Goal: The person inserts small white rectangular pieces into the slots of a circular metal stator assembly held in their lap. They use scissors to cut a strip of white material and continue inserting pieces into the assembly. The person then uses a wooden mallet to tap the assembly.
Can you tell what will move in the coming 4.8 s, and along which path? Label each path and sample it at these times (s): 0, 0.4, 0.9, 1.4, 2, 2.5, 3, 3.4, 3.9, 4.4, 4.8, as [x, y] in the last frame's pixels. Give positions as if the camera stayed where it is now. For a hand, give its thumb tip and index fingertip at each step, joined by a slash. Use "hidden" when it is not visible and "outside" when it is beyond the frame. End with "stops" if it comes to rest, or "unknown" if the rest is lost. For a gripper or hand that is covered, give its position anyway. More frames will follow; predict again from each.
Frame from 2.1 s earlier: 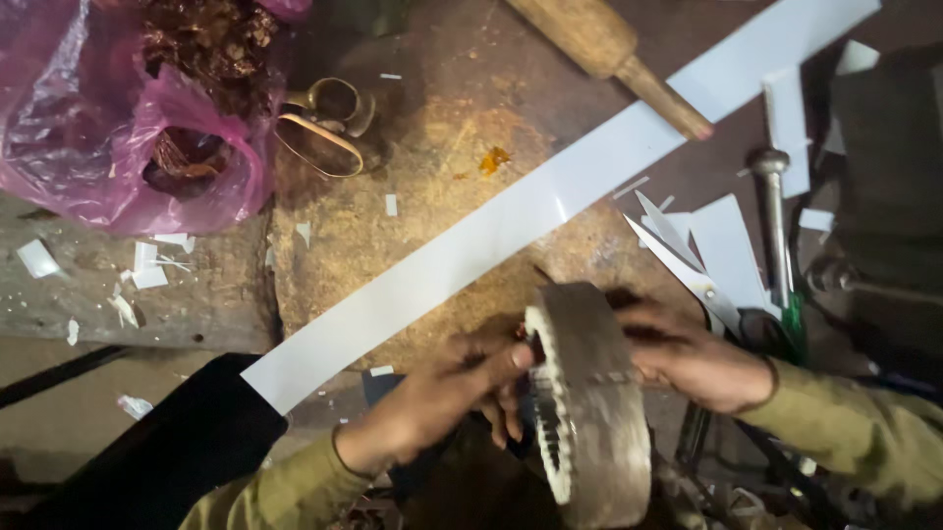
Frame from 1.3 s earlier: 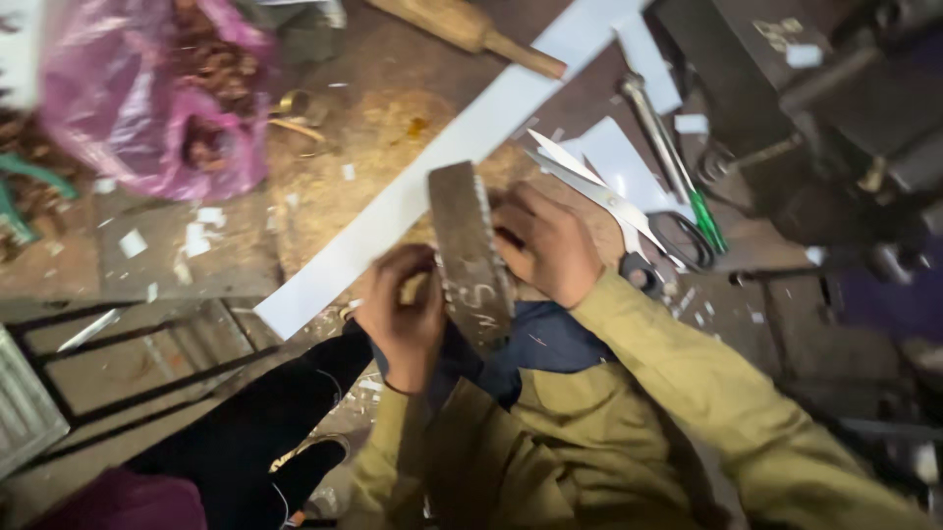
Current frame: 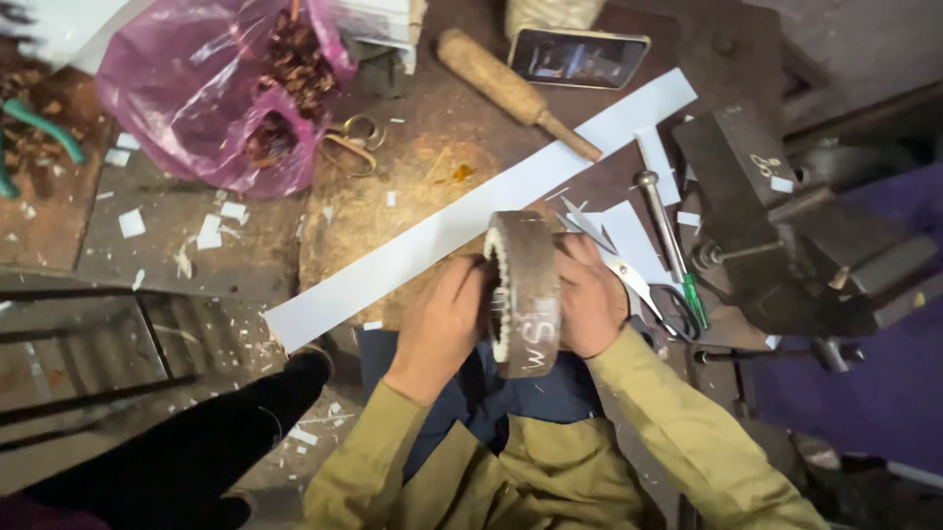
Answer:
round metal stator: [522, 294] [511, 296] [511, 304] [509, 298] [495, 313] [494, 305] [484, 305] [463, 320] [455, 318] [465, 316] [456, 309]
reddish copper wire coil: hidden hidden hidden hidden [527, 298] [530, 299] [525, 308] [518, 324] [516, 318] [512, 319] [530, 318]
left hand: [479, 298]/[487, 271] [473, 300]/[483, 270] [479, 305]/[483, 278] [476, 302]/[482, 277] [468, 302]/[473, 279] [459, 341]/[460, 284] [499, 366]/[447, 291] [471, 361]/[438, 296] [468, 388]/[458, 324] [479, 372]/[461, 304] [440, 360]/[450, 329]
right hand: [523, 303]/[524, 273] [536, 306]/[536, 277] [532, 300]/[537, 281] [524, 311]/[529, 283] [534, 320]/[554, 298] [527, 316]/[547, 288] [541, 352]/[544, 327] [534, 301]/[528, 295] [520, 289]/[527, 279] [516, 310]/[520, 319] [512, 335]/[514, 298]

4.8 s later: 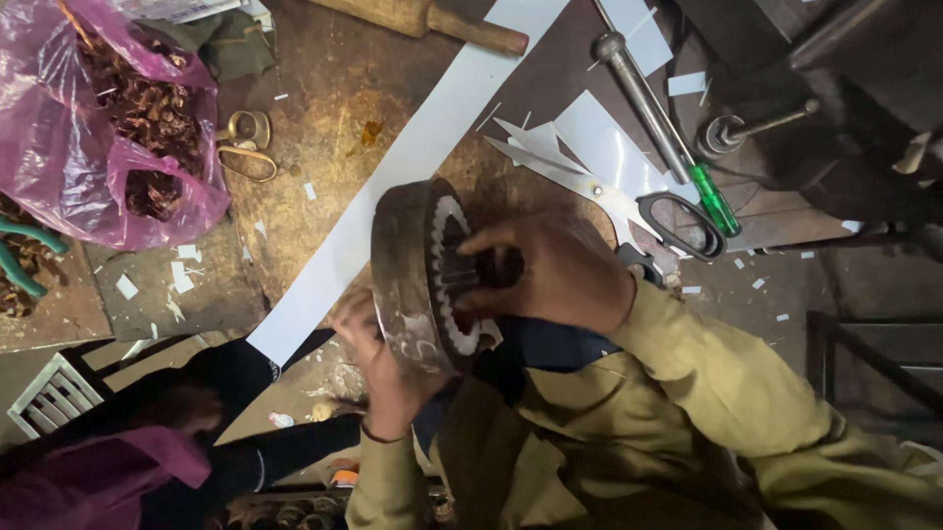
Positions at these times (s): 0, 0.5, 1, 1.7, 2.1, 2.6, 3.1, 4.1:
round metal stator: [424, 277] [427, 276] [431, 275] [444, 281] [438, 271] [444, 282] [439, 279] [434, 278]
reddish copper wire coil: [494, 277] [475, 286] [478, 283] [485, 290] [479, 289] [498, 293] [484, 287] [478, 272]
left hand: [427, 333]/[415, 309] [452, 341]/[418, 306] [391, 274]/[391, 250] [408, 279]/[409, 257] [404, 254]/[402, 251] [420, 261]/[416, 246] [411, 252]/[404, 258] [410, 271]/[410, 256]
right hand: [470, 308]/[473, 255] [476, 253]/[476, 236] [473, 280]/[472, 243] [474, 261]/[477, 246] [499, 257]/[493, 241] [496, 262]/[495, 233] [494, 260]/[496, 243] [494, 252]/[497, 235]

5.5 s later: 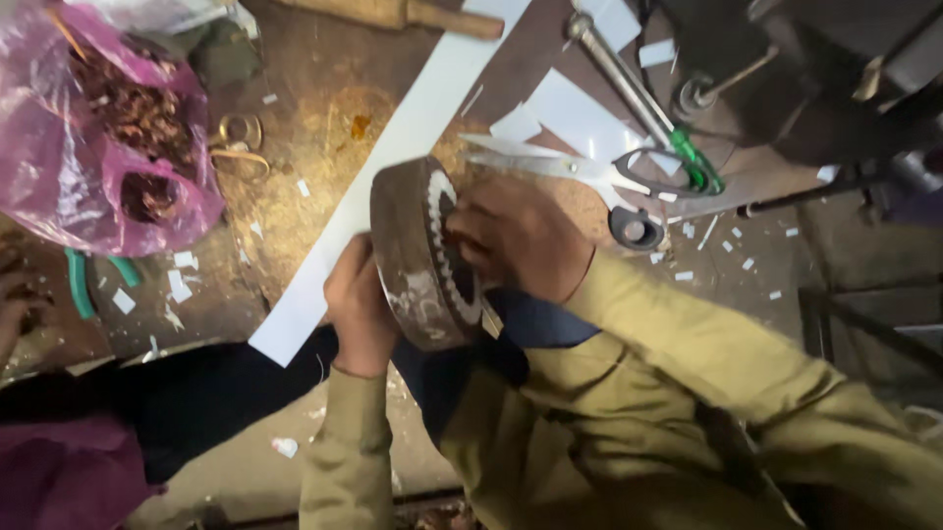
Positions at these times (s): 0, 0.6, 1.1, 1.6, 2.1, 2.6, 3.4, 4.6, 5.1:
reddish copper wire coil: [460, 250] [457, 231] [459, 235] [461, 238] [473, 246] [458, 238] [462, 230] [459, 218] [461, 210]
left hand: [396, 264]/[391, 239] [409, 233]/[404, 205] [411, 244]/[402, 226] [420, 249]/[407, 237] [411, 256]/[398, 240] [417, 250]/[403, 240] [421, 252]/[406, 239] [405, 270]/[400, 242] [404, 249]/[383, 227]
right hand: [466, 249]/[456, 227] [485, 230]/[474, 205] [463, 239]/[445, 224] [471, 260]/[465, 224] [479, 280]/[463, 222] [467, 281]/[461, 257] [461, 259]/[457, 235] [485, 267]/[471, 259] [481, 262]/[472, 253]

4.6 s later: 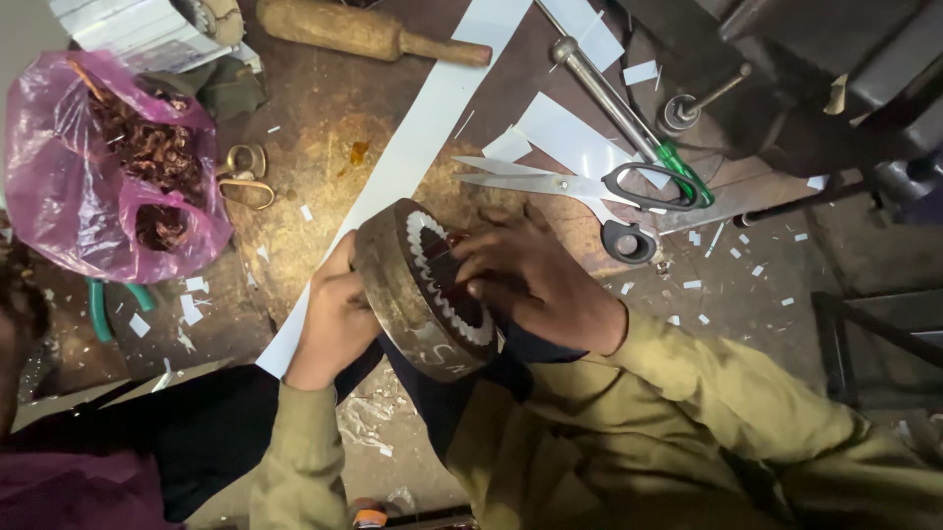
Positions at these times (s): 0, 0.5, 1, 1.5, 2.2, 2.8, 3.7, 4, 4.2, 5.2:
reddish copper wire coil: [454, 247] [455, 240] [468, 291] [469, 297] [478, 289] [485, 289] [474, 303] [476, 296] [480, 299] [473, 292]
left hand: [403, 298]/[398, 272] [402, 279]/[381, 258] [398, 287]/[386, 276] [399, 273]/[385, 268] [410, 259]/[397, 259] [409, 261]/[395, 275] [400, 263]/[394, 264] [416, 274]/[410, 262] [417, 268]/[410, 257] [407, 263]/[399, 258]
right hand: [479, 295]/[466, 287] [475, 289]/[466, 282] [467, 271]/[473, 255] [467, 261]/[477, 247] [480, 271]/[483, 232] [479, 277]/[479, 247] [471, 274]/[474, 263] [488, 265]/[491, 252] [488, 262]/[496, 244] [483, 262]/[480, 237]

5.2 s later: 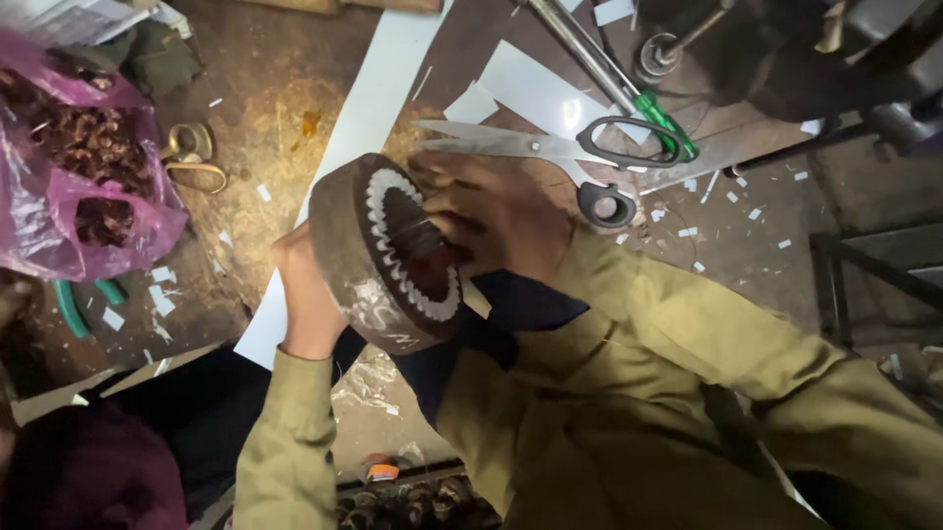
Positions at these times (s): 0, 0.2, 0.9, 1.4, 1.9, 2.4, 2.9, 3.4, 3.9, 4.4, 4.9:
round metal stator: [386, 253] [392, 247] [392, 250] [397, 268] [397, 264] [398, 259] [397, 257] [398, 257] [401, 263] stops
reddish copper wire coil: [435, 264] [442, 263] [446, 244] [441, 258] [439, 260] [451, 259] [429, 239] [431, 239] [433, 239] [435, 240] [440, 257]
left hand: [365, 237]/[355, 231] [379, 257]/[372, 236] [382, 230]/[380, 219] [471, 348]/[368, 297] [444, 328]/[402, 298] [455, 324]/[406, 285] [387, 257]/[360, 235] [384, 255]/[363, 241] [388, 255]/[371, 246] [395, 264]/[383, 244] [366, 272]/[365, 253]
right hand: [439, 232]/[433, 204] [436, 228]/[444, 194] [445, 219]/[454, 199] [478, 281]/[457, 232] [473, 272]/[446, 240] [470, 263]/[440, 241] [440, 249]/[435, 227] [430, 255]/[415, 237] [434, 259]/[412, 235] [444, 252]/[439, 236] [449, 243]/[439, 226]

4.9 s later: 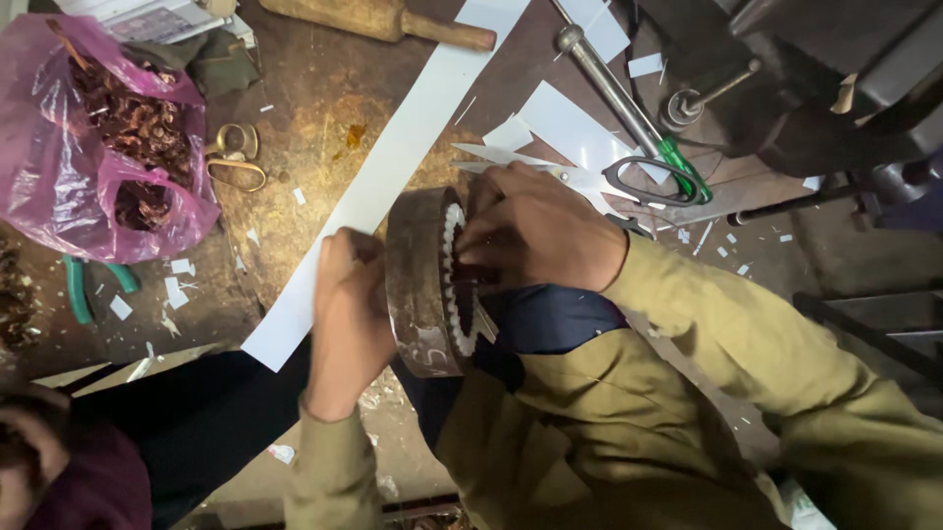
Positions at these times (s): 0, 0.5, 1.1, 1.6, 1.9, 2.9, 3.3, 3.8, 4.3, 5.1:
round metal stator: [430, 281] [427, 281] [424, 284] [423, 265] [422, 266] [422, 259] [422, 261] [427, 297] [436, 304] [431, 294]
reddish copper wire coil: [469, 277] [472, 274] [462, 282] [487, 269] [482, 271] [466, 262] [465, 257] [463, 277] [478, 288] [459, 269]
left hand: [396, 286]/[397, 267] [394, 266]/[388, 247] [400, 270]/[391, 260] [400, 249]/[390, 248] [404, 263]/[397, 247] [403, 263]/[397, 252] [406, 253]/[408, 241] [419, 287]/[401, 223] [415, 285]/[410, 262] [420, 301]/[406, 282]
right hand: [479, 265]/[471, 248] [464, 276]/[455, 246] [438, 268]/[465, 247] [489, 243]/[483, 224] [476, 237]/[478, 215] [490, 238]/[499, 220] [485, 237]/[488, 220] [477, 252]/[477, 215] [473, 253]/[472, 219] [470, 278]/[461, 255]

